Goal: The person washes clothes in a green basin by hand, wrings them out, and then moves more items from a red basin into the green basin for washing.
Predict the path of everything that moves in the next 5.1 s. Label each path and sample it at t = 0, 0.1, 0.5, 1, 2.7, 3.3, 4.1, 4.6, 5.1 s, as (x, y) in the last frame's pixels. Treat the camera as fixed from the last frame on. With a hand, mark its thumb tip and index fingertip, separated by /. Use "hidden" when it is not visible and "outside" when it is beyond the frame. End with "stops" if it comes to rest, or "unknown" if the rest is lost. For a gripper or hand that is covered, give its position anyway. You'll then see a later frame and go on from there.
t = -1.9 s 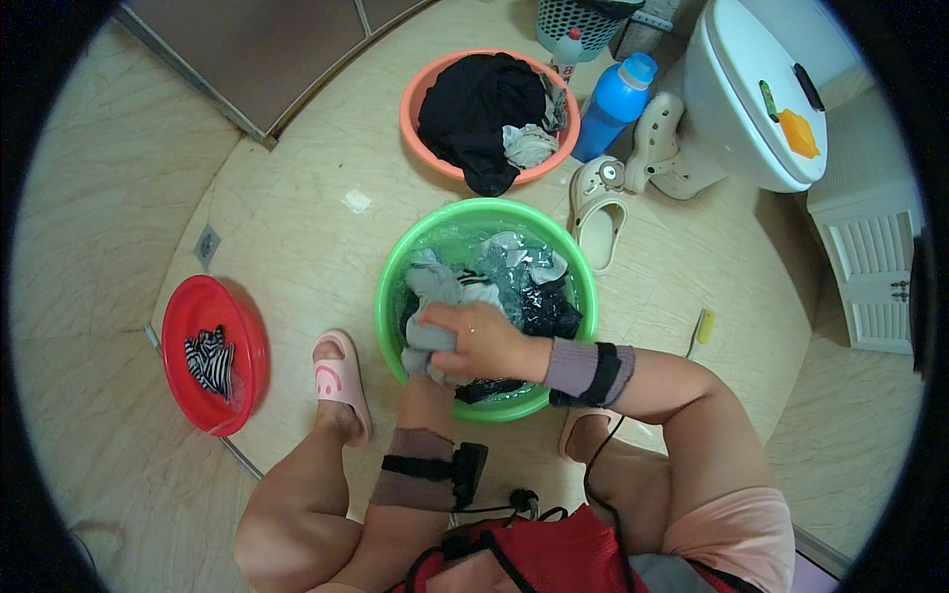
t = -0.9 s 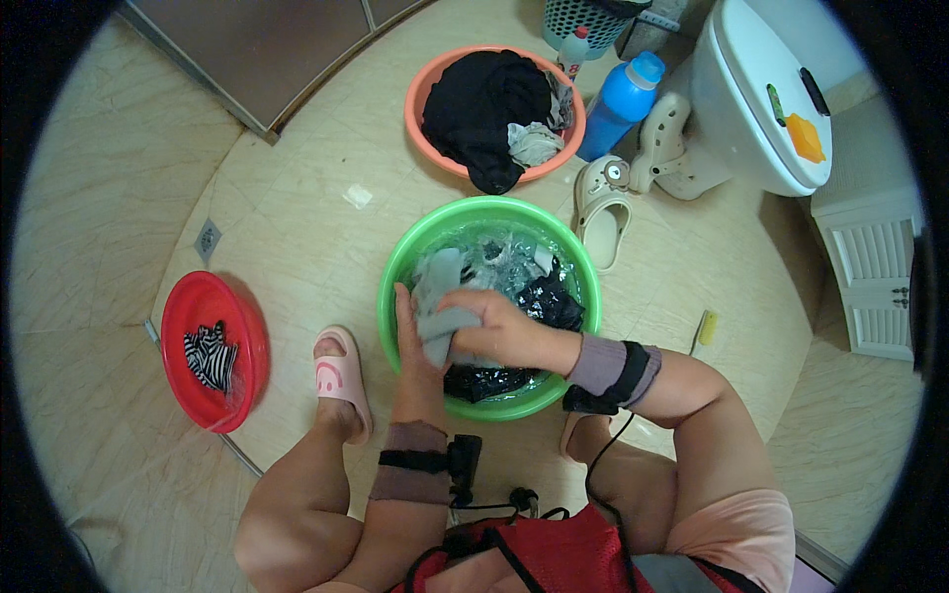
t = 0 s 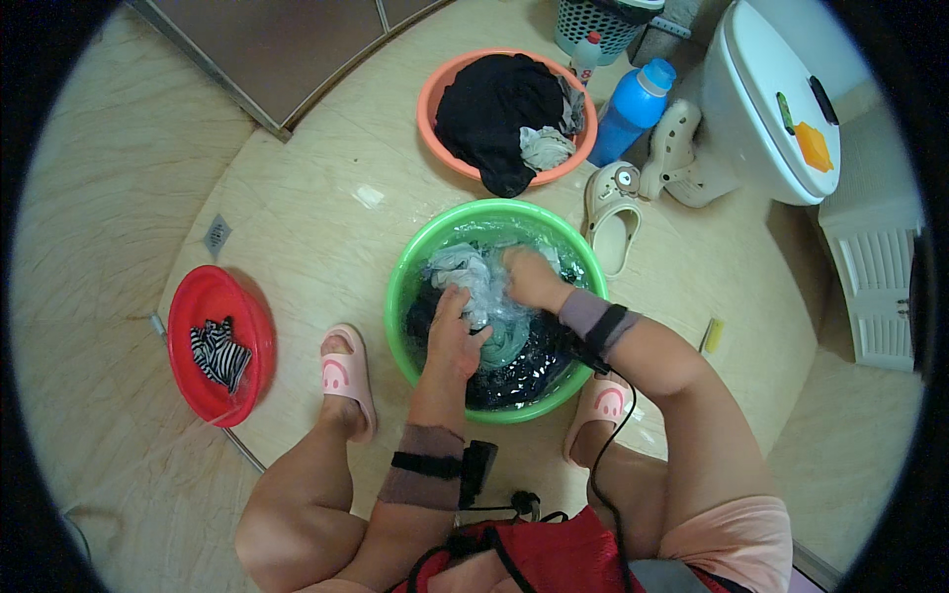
light grey garment: (472, 279) (468, 287) (511, 283) (538, 278) (223, 321) (220, 338) stops
green garment: (504, 339) (504, 339) (504, 339) (504, 339) (504, 339) (492, 343) (481, 292) (479, 306) (451, 314)
left hand: (464, 291)/(455, 284) (434, 292)/(448, 286) (481, 284)/(504, 269) (494, 281)/(527, 277) (211, 363)/(216, 326) (485, 342)/(479, 323) (452, 286)/(436, 272) (455, 301)/(456, 296) (440, 295)/(466, 283)
right hand: (510, 280)/(502, 263) (484, 285)/(473, 266) (523, 244)/(509, 232) (544, 262)/(535, 229) (479, 265)/(472, 268) (501, 344)/(494, 317) (518, 291)/(508, 239) (503, 313)/(487, 287) (433, 338)/(439, 322)

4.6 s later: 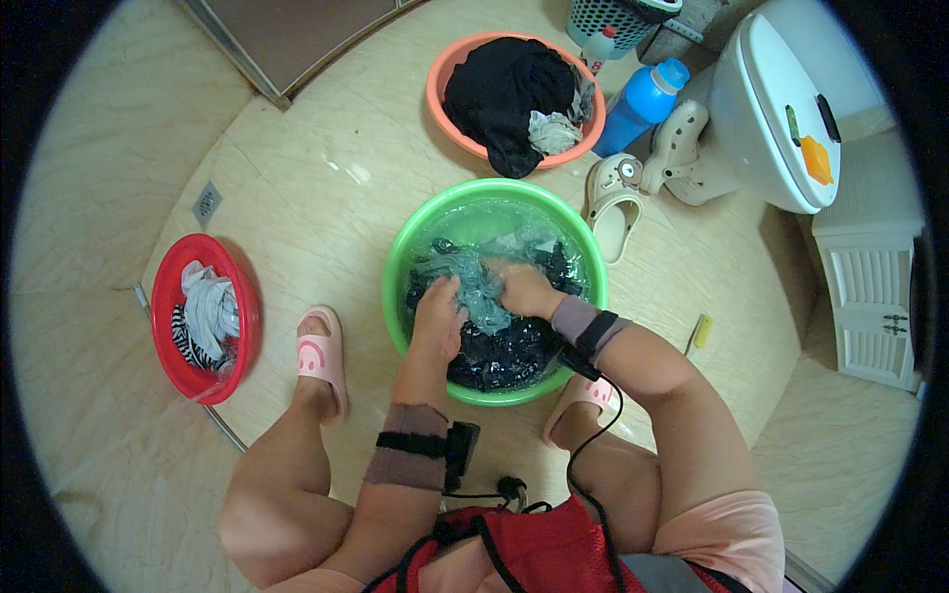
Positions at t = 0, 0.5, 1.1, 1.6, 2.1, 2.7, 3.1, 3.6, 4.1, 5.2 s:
green garment: (474, 285) (451, 289) (470, 254) (444, 282) (473, 282) (437, 280) (467, 271) (439, 295) (479, 272) (480, 279)
left hand: (452, 278)/(452, 274) (439, 271)/(465, 260) (444, 275)/(448, 273) (433, 283)/(451, 266) (444, 276)/(440, 272) (422, 273)/(451, 260) (418, 271)/(418, 267) (402, 268)/(431, 253) (422, 257)/(435, 252) (437, 265)/(456, 260)
right hand: (498, 293)/(483, 266) (433, 313)/(439, 296) (506, 301)/(497, 284) (434, 305)/(454, 298) (508, 299)/(493, 264) (419, 318)/(432, 295) (505, 272)/(499, 240) (437, 359)/(421, 328) (508, 243)/(507, 217) (489, 240)/(485, 223)

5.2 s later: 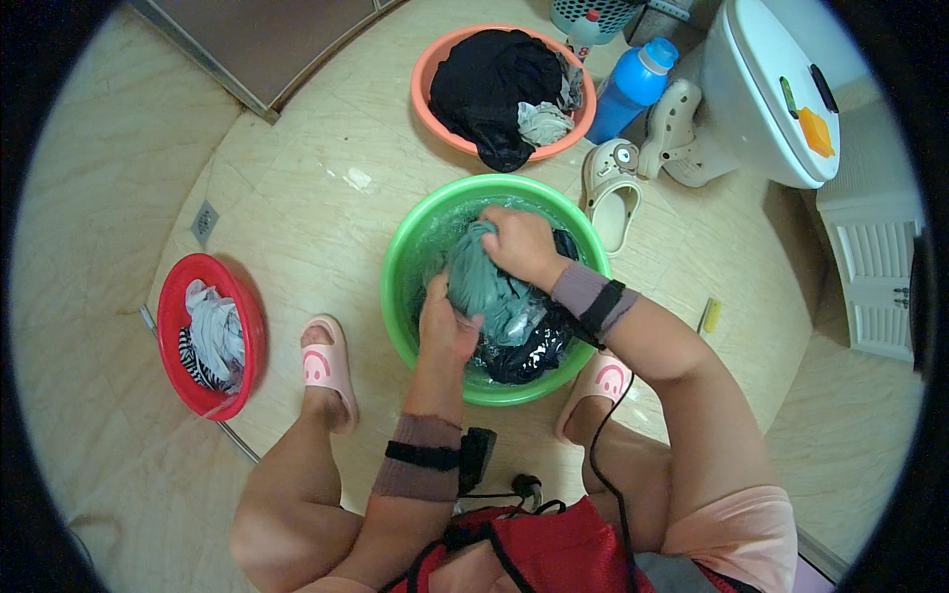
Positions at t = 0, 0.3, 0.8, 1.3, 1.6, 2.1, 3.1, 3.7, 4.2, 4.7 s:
green garment: (480, 279) (472, 286) (445, 301) (479, 276) (477, 287) (459, 293) (494, 300) (482, 270) (457, 272) (485, 245)
left hand: (437, 267)/(457, 260) (423, 277)/(426, 275) (405, 280)/(433, 262) (420, 270)/(419, 263) (431, 276)/(440, 273) (444, 268)/(461, 250) (450, 276)/(457, 281) (455, 276)/(459, 262) (503, 329)/(437, 265) (474, 258)/(429, 226)
right hand: (488, 237)/(484, 221) (513, 283)/(492, 263) (432, 374)/(417, 351) (509, 246)/(508, 216) (506, 269)/(501, 259) (462, 272)/(452, 250) (495, 275)/(488, 259) (501, 237)/(505, 217) (501, 268)/(482, 249) (580, 197)/(556, 192)

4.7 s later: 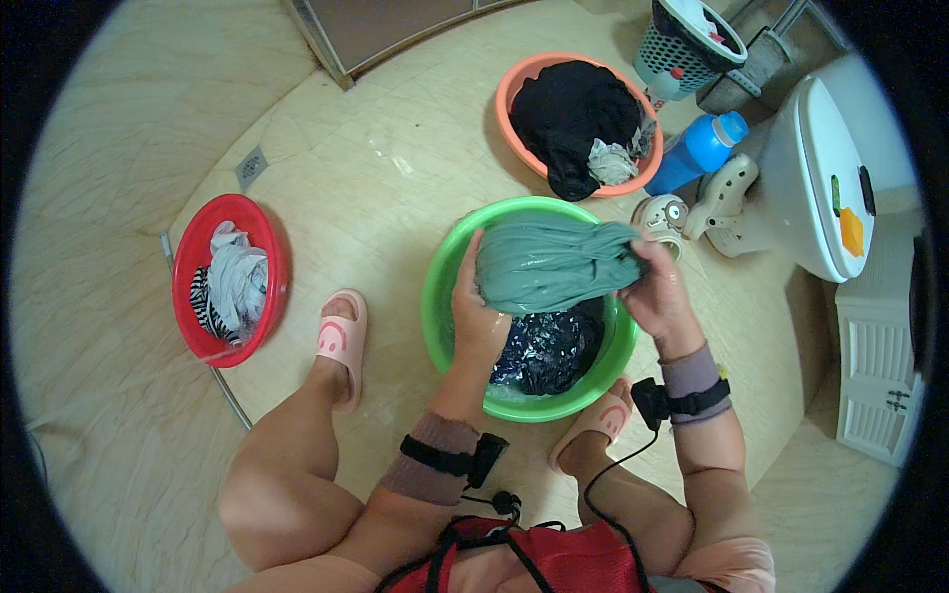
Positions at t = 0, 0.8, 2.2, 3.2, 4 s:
green garment: (555, 265) (579, 296) (239, 264) (244, 272) (244, 272)
navy blue garment: (537, 348) (537, 348) (537, 348) (517, 346) (514, 322)
left hand: (525, 275)/(488, 233) (584, 360)/(560, 230) (323, 257)/(359, 227) (494, 305)/(519, 310) (501, 368)/(483, 334)
right hand: (637, 243)/(615, 232) (594, 256)/(562, 260) (547, 296)/(548, 279) (492, 318)/(499, 315) (548, 324)/(542, 304)

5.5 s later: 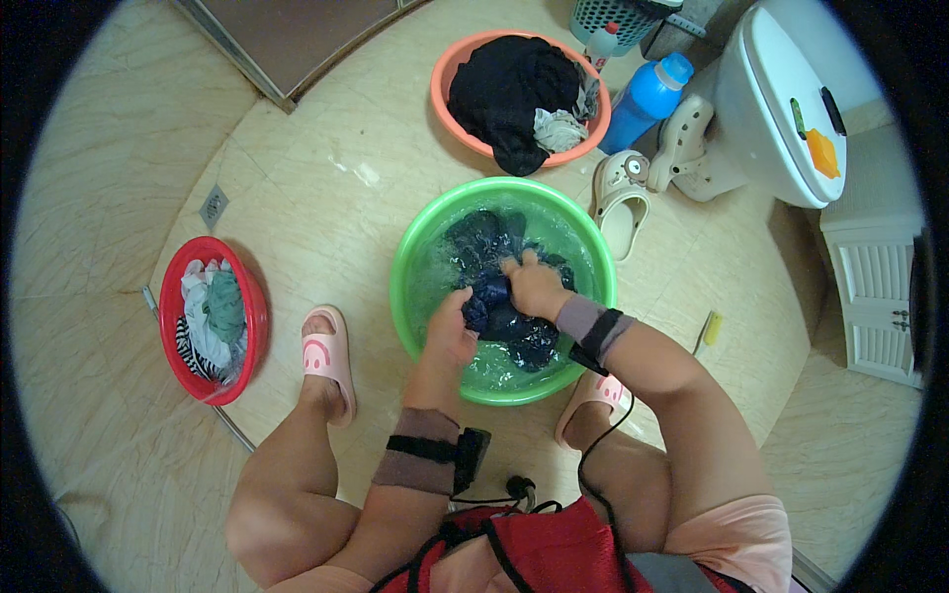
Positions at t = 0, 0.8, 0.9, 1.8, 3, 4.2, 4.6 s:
navy blue garment: (489, 296) (484, 273) (479, 270) (460, 291) (469, 285) (522, 273) (499, 288)
left hand: (469, 287)/(474, 286) (445, 270)/(452, 267) (448, 280)/(454, 280) (430, 277)/(453, 271) (438, 274)/(453, 266) (554, 293)/(502, 238) (486, 264)/(483, 268)
right hand: (516, 290)/(510, 267) (520, 242)/(522, 213) (514, 272)/(507, 245) (453, 259)/(472, 259) (464, 249)/(482, 254) (526, 217)/(482, 245) (509, 251)/(490, 274)

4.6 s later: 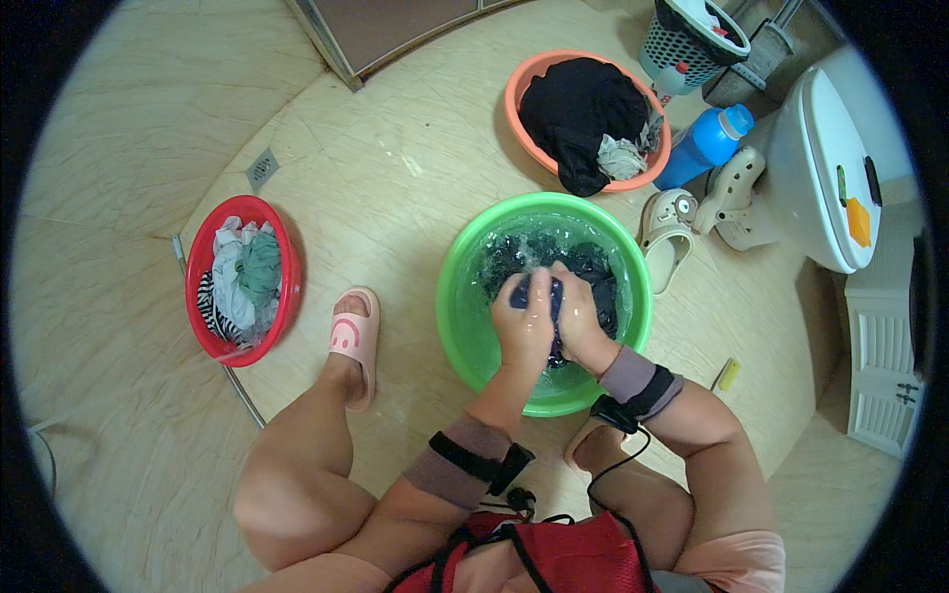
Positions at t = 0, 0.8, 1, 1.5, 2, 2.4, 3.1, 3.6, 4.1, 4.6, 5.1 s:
navy blue garment: (540, 301) (233, 265) stops
black garment: (571, 267) (571, 267) (571, 267) (571, 267) (571, 267) (571, 267) (571, 267) (555, 290) (561, 308) (567, 270) (547, 274)
left hand: (539, 275)/(534, 278) (368, 273)/(404, 260) (312, 233)/(342, 224) unknown
right hand: (561, 266)/(538, 286) (287, 257)/(291, 206) (291, 307)/(293, 253) (501, 315)/(498, 306) (504, 325)/(501, 324) (527, 303)/(533, 307) (629, 265)/(628, 263) (590, 301)/(586, 261) (554, 330)/(546, 313) (568, 329)/(568, 271) (585, 285)/(590, 268)

